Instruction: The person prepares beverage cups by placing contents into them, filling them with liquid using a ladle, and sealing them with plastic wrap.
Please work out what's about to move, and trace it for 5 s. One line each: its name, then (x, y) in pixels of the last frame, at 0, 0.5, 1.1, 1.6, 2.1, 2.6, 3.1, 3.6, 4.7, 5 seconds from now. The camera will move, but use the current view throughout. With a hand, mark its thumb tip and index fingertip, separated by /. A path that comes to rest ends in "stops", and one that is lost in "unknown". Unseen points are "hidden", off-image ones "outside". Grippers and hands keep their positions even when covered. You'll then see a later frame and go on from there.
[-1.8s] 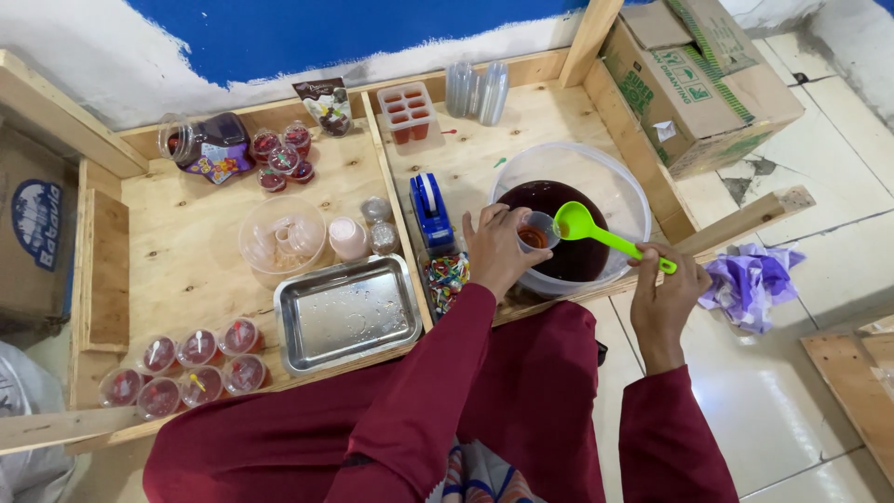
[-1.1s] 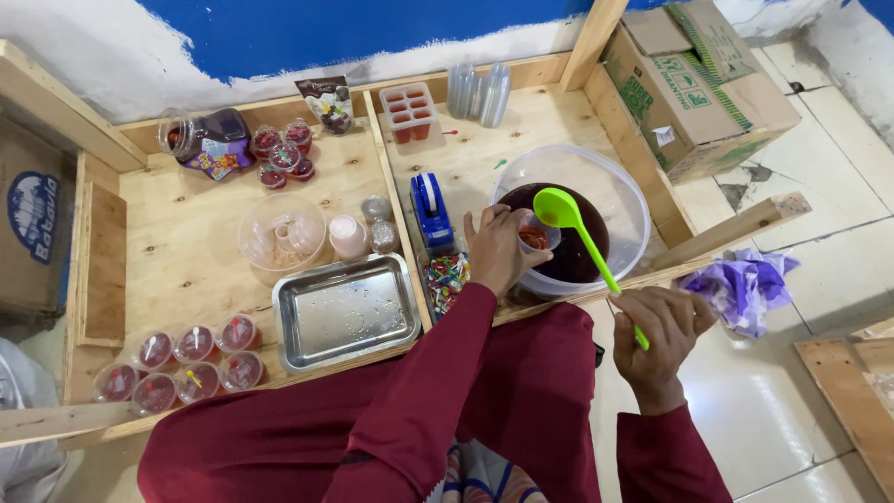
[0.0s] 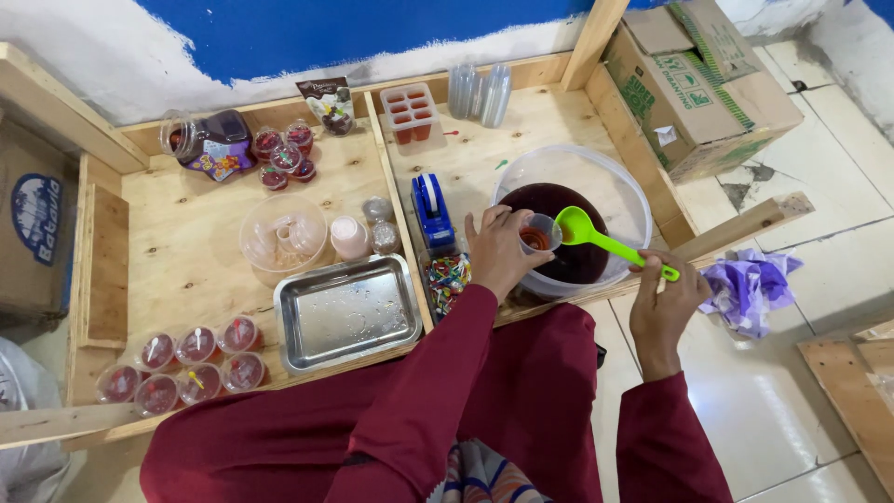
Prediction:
green plastic ladle: (603, 242) (613, 237) (605, 225) (594, 244) (619, 232) (604, 223) (590, 241) (620, 234) (585, 244) (609, 238)
right hand: (655, 254)/(642, 253) (683, 275)/(662, 269) (632, 270)/(628, 265) (630, 254)/(625, 254) (688, 268)/(670, 261) (634, 282)/(628, 277) (619, 249)/(616, 247) (694, 264)/(671, 258) (608, 257)/(607, 256) (663, 256)/(649, 253)

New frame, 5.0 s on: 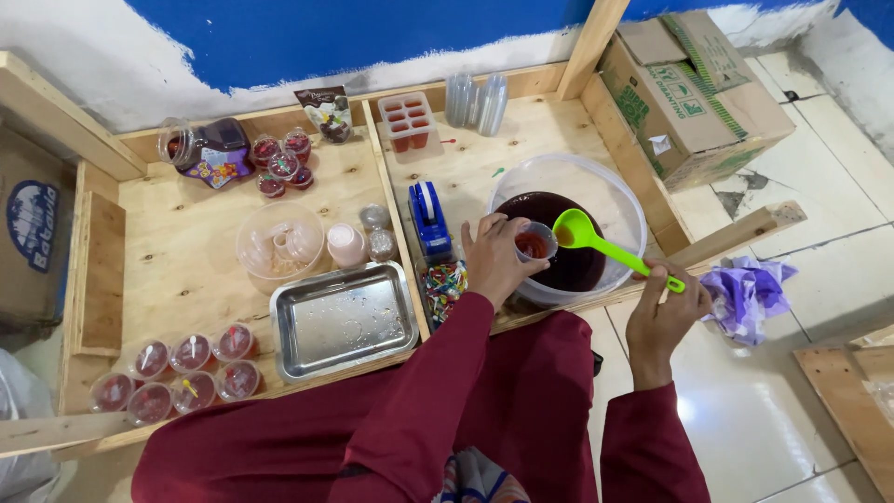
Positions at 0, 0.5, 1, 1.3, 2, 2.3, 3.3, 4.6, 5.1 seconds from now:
green plastic ladle: (606, 247) (607, 246) (569, 250) (603, 236) (607, 248) (614, 245) (588, 245) (578, 244) (587, 239)
right hand: (660, 265)/(646, 262) (678, 286)/(656, 278) (589, 336)/(590, 318) (635, 279)/(627, 272) (661, 266)/(648, 262) (683, 285)/(662, 277) (612, 266)/(609, 263) (598, 336)/(604, 316) (612, 263)/(608, 260)

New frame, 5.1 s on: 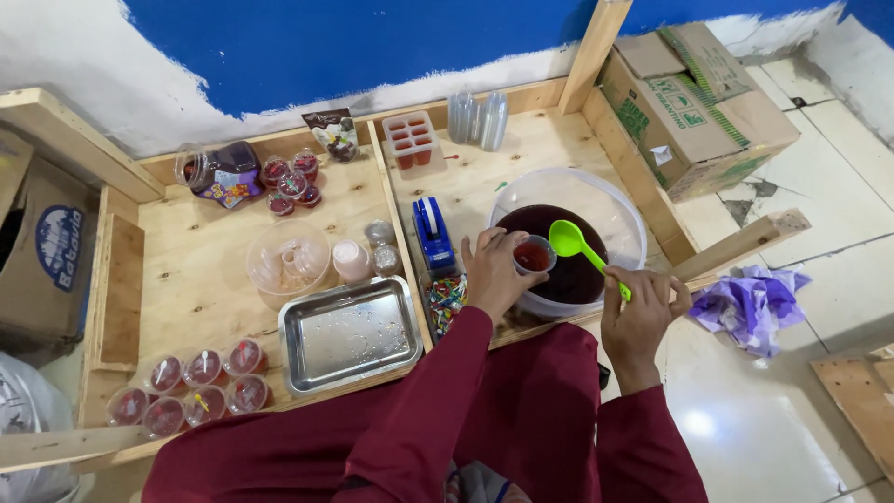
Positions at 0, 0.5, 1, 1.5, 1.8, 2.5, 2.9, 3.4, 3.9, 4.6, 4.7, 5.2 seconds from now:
green plastic ladle: (585, 250) (602, 255) (598, 255) (571, 260) (608, 264) (591, 264) (612, 252) (582, 254) (586, 254) (604, 257) (611, 253) (575, 259)
right hand: (611, 274)/(608, 271) (651, 275)/(640, 271) (655, 307)/(643, 293) (588, 350)/(591, 329) (667, 348)/(654, 328) (615, 279)/(613, 275) (677, 287)/(661, 277) (612, 336)/(613, 318) (613, 281)/(610, 277) (659, 280)/(647, 274) (672, 285)/(658, 275) (601, 339)/(602, 324)

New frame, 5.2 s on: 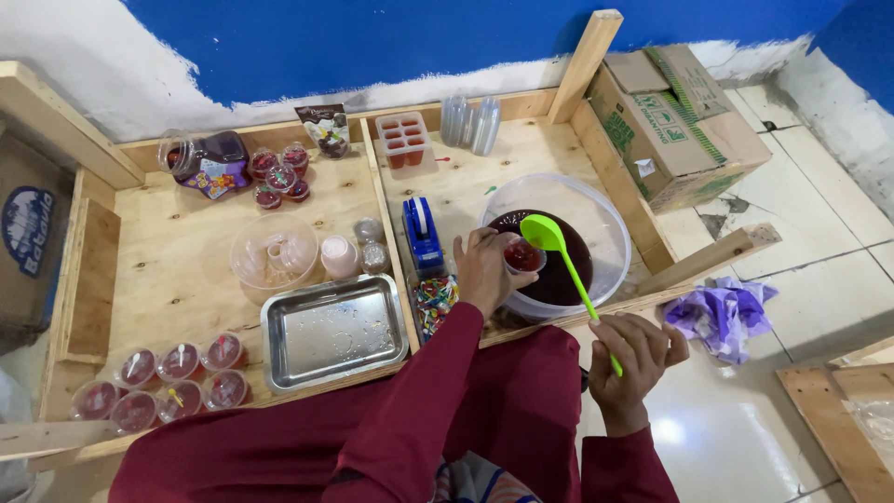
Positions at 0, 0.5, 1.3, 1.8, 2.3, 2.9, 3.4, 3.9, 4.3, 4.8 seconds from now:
green plastic ladle: (567, 261) (594, 249) (582, 271) (555, 288) (390, 340) (375, 331) (377, 305) stops
small clear plastic cup: (524, 256) (523, 258) (526, 248) (464, 263) (337, 347) (353, 338) (351, 334) (353, 333) (347, 335) (344, 336)
left hand: (539, 271)/(515, 242) (538, 274)/(516, 242) (542, 268)/(519, 232) (484, 282)/(457, 245) (351, 358)/(325, 330) (359, 354)/(342, 324) (354, 354)/(330, 313) (349, 349)/(335, 322) (335, 342)/(323, 319) (305, 343)/(286, 319)
right hand: (590, 339)/(590, 325) (622, 306)/(616, 295) (631, 315)/(621, 305) (619, 340)/(603, 333) (431, 360)/(426, 356) (397, 371)/(402, 347) (376, 346)/(362, 311) (366, 345)/(356, 312) (375, 345)/(365, 310) (318, 321)/(310, 305)

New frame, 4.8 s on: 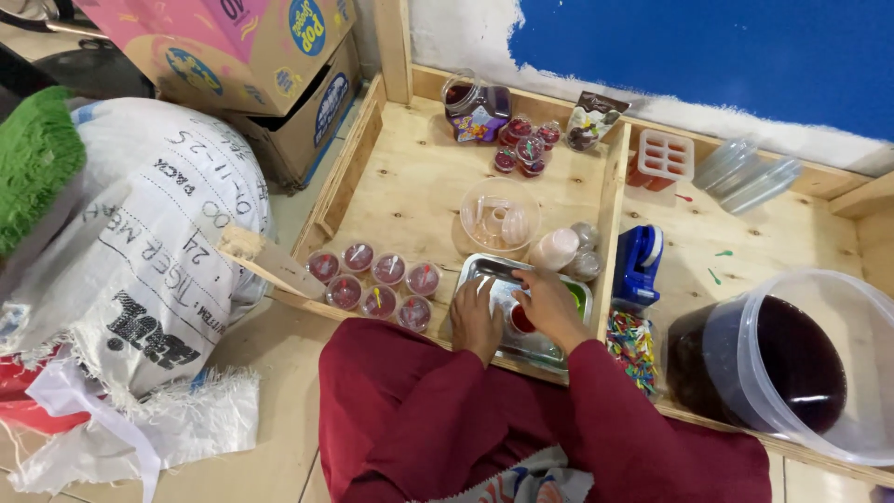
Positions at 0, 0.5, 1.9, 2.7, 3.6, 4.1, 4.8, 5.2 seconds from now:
small clear plastic lid: hidden (513, 225) (518, 267) (494, 314) (528, 315) stops
left hand: (497, 307)/(495, 279) (495, 265)/(493, 234) (505, 270)/(504, 262) (511, 311)/(508, 303) (532, 334)/(518, 297) (523, 330)/(518, 296) (524, 336)/(522, 294) (522, 320)/(521, 299)
right hand: (516, 295)/(514, 276) (510, 241)/(527, 212) (533, 296)/(525, 285) (569, 330)/(572, 314) (536, 323)/(541, 307) (535, 321)/(540, 307) (530, 323)/(537, 320) (531, 299)/(526, 301)

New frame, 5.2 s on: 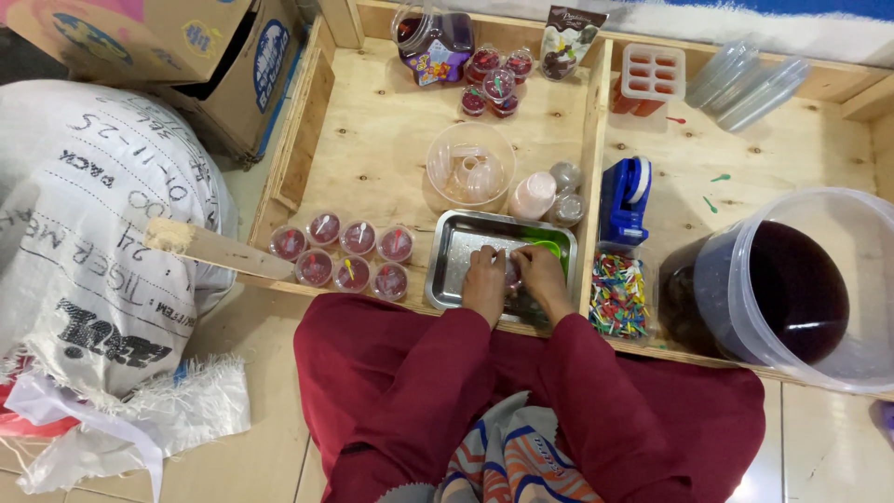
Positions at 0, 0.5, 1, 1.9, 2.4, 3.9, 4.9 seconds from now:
left hand: (505, 275)/(501, 253) (504, 268)/(504, 253) (500, 284)/(511, 254) (507, 296)/(495, 253) (500, 276)/(509, 256) (509, 270)/(523, 250) (499, 279)/(503, 258)
right hand: (513, 252)/(509, 254) (510, 256)/(507, 255) (510, 271)/(512, 267) (502, 252)/(500, 252) (509, 264)/(507, 260) (514, 281)/(518, 278) (508, 255)/(508, 255)

